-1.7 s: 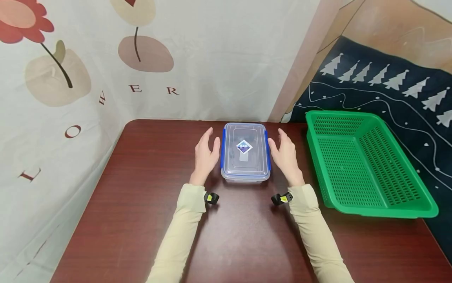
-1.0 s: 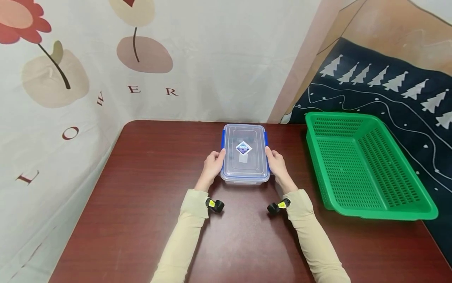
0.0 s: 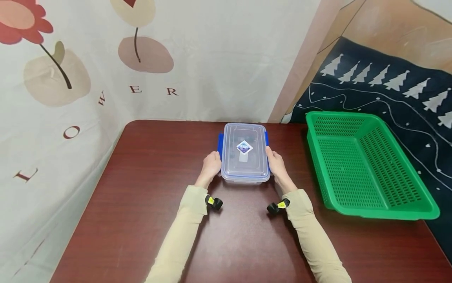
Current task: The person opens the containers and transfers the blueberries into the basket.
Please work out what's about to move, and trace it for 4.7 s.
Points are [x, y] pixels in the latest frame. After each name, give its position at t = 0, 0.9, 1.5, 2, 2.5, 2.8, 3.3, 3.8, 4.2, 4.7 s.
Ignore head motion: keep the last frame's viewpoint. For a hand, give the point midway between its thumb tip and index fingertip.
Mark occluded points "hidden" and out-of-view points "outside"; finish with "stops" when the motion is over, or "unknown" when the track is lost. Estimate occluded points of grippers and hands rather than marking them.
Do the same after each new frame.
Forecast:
clear plastic lid with diamond label: [245, 150] [245, 150] [245, 150] [246, 151] [245, 150] [246, 150] [243, 145] [231, 144] [213, 146] [187, 155]
left hand: [213, 155] [216, 158] [217, 159] [218, 152] [220, 153] [220, 152] [216, 148] [203, 146] [184, 149] [157, 158]
right hand: [260, 149] [261, 149] [262, 157] [261, 152] [260, 153] [260, 153] [259, 147] [247, 146] [229, 149] [203, 160]

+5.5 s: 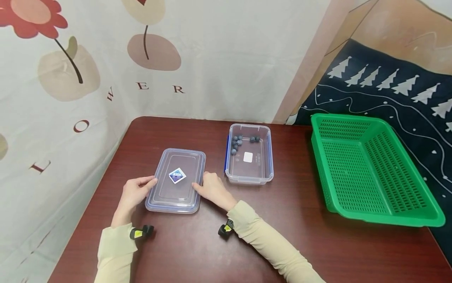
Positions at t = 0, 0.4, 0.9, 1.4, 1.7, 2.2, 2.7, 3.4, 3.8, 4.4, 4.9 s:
blueberry: [239, 142] [239, 142] [239, 142] [239, 142] [239, 142] [239, 142] [239, 142] [239, 142] [240, 144] [241, 142] [246, 130]
left hand: [147, 179] [150, 183] [150, 183] [155, 170] [168, 162] [195, 154] [218, 151] [223, 153] stops
right hand: [191, 185] [191, 183] [190, 185] [202, 171] [217, 154] [230, 133] [233, 132] [233, 139] [233, 144] [234, 141] [240, 130]

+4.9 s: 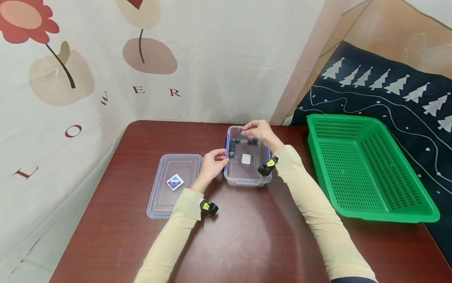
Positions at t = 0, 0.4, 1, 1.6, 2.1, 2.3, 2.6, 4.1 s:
blueberry: [244, 132] [253, 124] [283, 116] [321, 122] [335, 133] [335, 137] [333, 144] hidden
right hand: [237, 132] [247, 123] [279, 114] [315, 121] [330, 131] [330, 136] [328, 142] [322, 124]

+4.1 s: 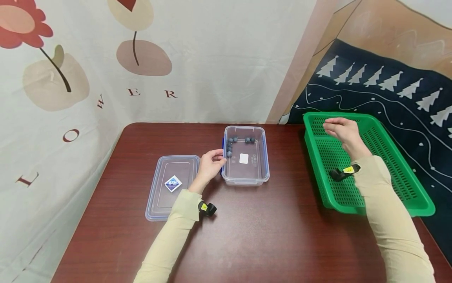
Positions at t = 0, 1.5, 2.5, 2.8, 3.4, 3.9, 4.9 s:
right hand: [318, 123] [242, 131] [224, 150] [224, 151] [223, 156] [223, 158] [230, 147]

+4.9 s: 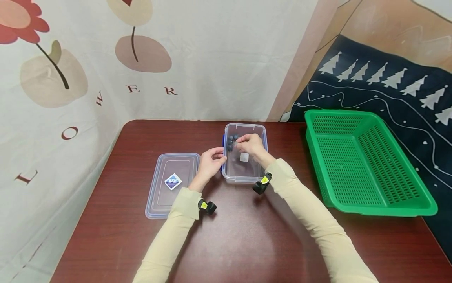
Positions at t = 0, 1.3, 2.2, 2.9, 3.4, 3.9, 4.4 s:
blueberry: [237, 146] [278, 127] [326, 123] [343, 127] [342, 135] [324, 143] hidden
right hand: [230, 145] [274, 127] [322, 122] [338, 127] [338, 135] [337, 133] [334, 125]

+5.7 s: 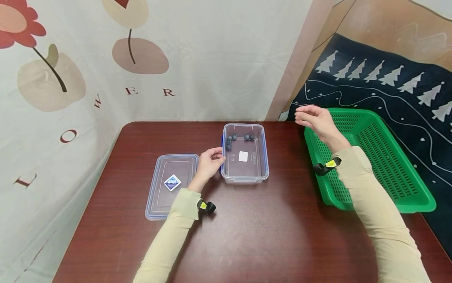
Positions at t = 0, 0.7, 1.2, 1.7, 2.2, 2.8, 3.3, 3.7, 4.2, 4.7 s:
blueberry: [229, 148] [229, 148] [229, 148] [229, 148] [229, 148] [230, 150] [230, 149] [235, 143] [245, 136] [264, 130]
right hand: [291, 112] [252, 121] [234, 132] [226, 140] [224, 144] [222, 150] [223, 149] [228, 142] [239, 134] [258, 128]

